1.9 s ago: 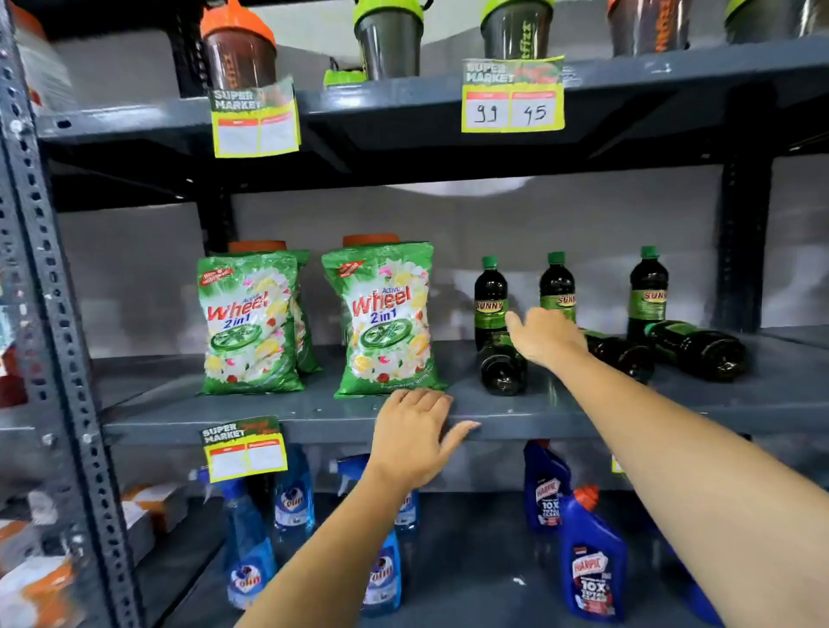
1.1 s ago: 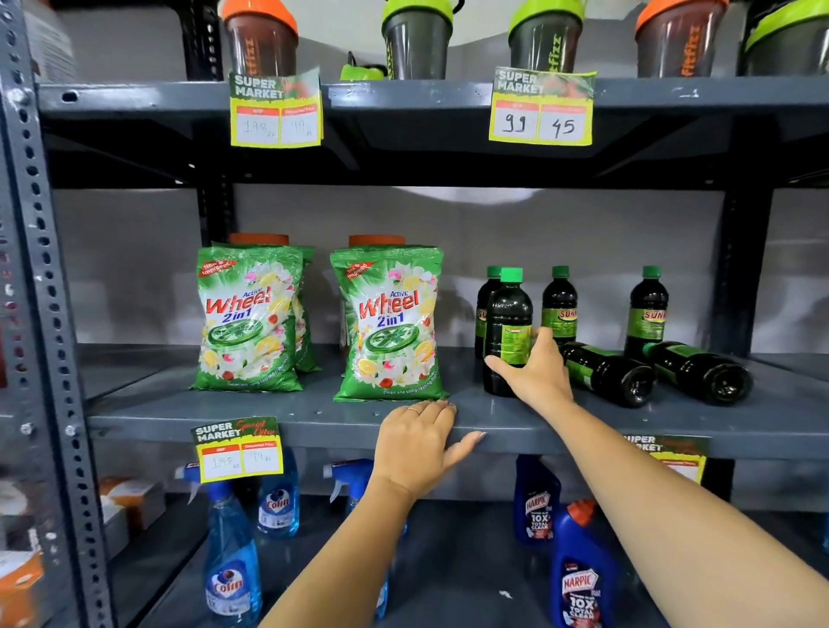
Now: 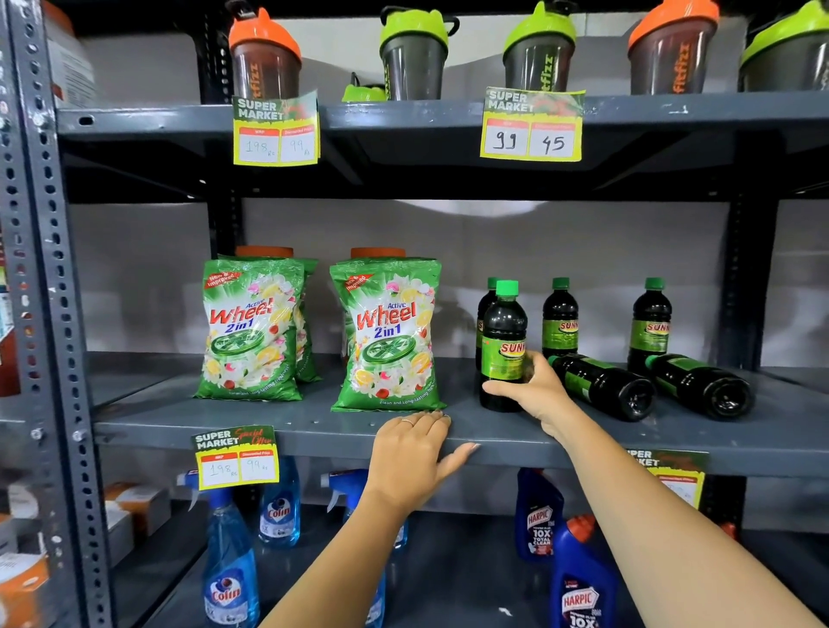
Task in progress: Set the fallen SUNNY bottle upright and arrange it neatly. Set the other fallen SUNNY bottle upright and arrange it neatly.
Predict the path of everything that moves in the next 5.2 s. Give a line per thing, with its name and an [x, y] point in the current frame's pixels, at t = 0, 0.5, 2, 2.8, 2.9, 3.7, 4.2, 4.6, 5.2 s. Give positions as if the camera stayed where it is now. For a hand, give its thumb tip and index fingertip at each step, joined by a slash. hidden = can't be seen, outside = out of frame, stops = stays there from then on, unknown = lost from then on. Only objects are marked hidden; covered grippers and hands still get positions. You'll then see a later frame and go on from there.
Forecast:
dark SUNNY bottle with green cap: [503, 347] [508, 344] [516, 361] stops
dark SUNNY bottle with green cap: [601, 386] [601, 386] [601, 386] [607, 384] [606, 360] [604, 353] stops
left hand: [470, 436]/[443, 419] [469, 435]/[442, 419] [501, 457]/[489, 425] [568, 477]/[597, 435] [568, 475]/[599, 430] [576, 475]/[580, 431] [578, 478]/[579, 438] [584, 482]/[579, 440] [582, 485]/[578, 440]
right hand: [482, 389]/[512, 358] [482, 388]/[518, 353] [627, 306]/[628, 298] [587, 354]/[609, 371] [594, 347]/[608, 369] [590, 385]/[606, 348] [584, 395]/[601, 360] [582, 395]/[603, 360] [588, 390]/[596, 362]

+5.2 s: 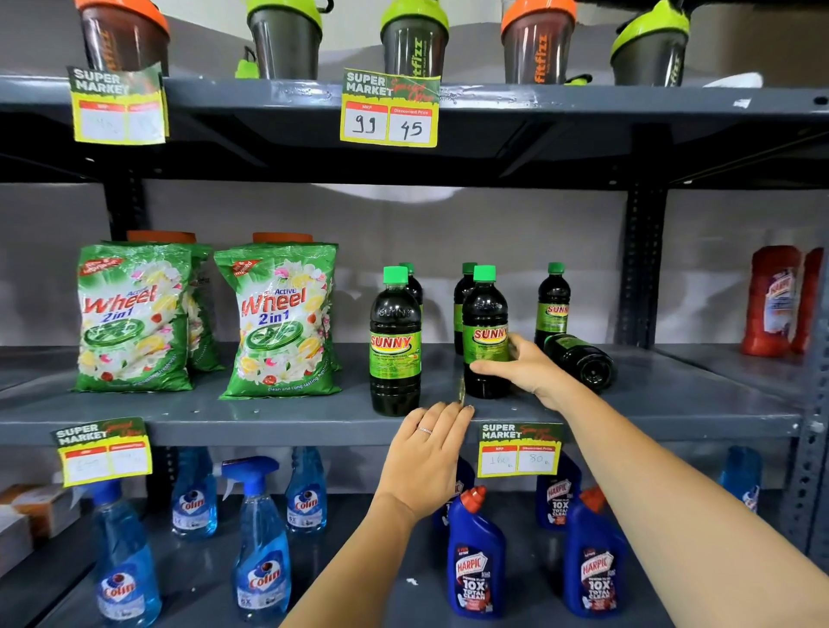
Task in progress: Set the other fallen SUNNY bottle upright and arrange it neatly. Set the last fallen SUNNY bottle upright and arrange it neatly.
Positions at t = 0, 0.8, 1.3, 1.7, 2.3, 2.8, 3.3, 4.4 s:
dark SUNNY bottle with green cap: [576, 360] [576, 360] [576, 360] [582, 362] [588, 332] stops
left hand: [454, 459]/[459, 418] [453, 454]/[458, 416] [452, 437]/[459, 393] [580, 415]/[558, 399] [591, 414]/[560, 425] [592, 413]/[558, 420] [592, 414]/[559, 417] [584, 423]/[565, 433]
right hand: [469, 370]/[485, 343] [472, 376]/[493, 348] [555, 313]/[568, 310] [582, 328]/[595, 344] [570, 337]/[585, 342] [570, 365]/[584, 332] [569, 369]/[582, 334] [561, 363]/[592, 336]

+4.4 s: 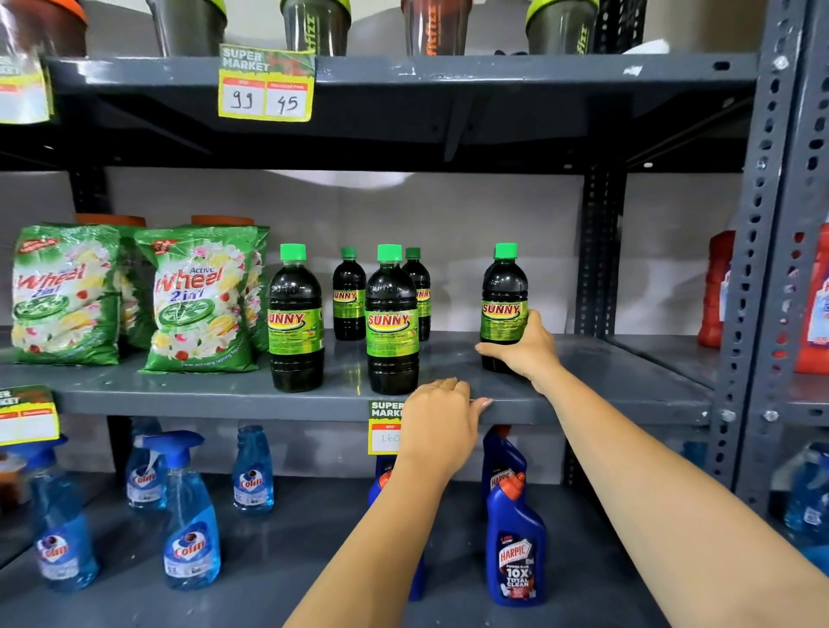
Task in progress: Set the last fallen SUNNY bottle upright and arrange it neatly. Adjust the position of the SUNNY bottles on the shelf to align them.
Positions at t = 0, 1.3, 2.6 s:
left hand: [483, 405]/[460, 414] [330, 346]/[280, 306] [407, 368]/[357, 327]
right hand: [474, 346]/[514, 320] [391, 349]/[438, 298] [481, 357]/[546, 330]

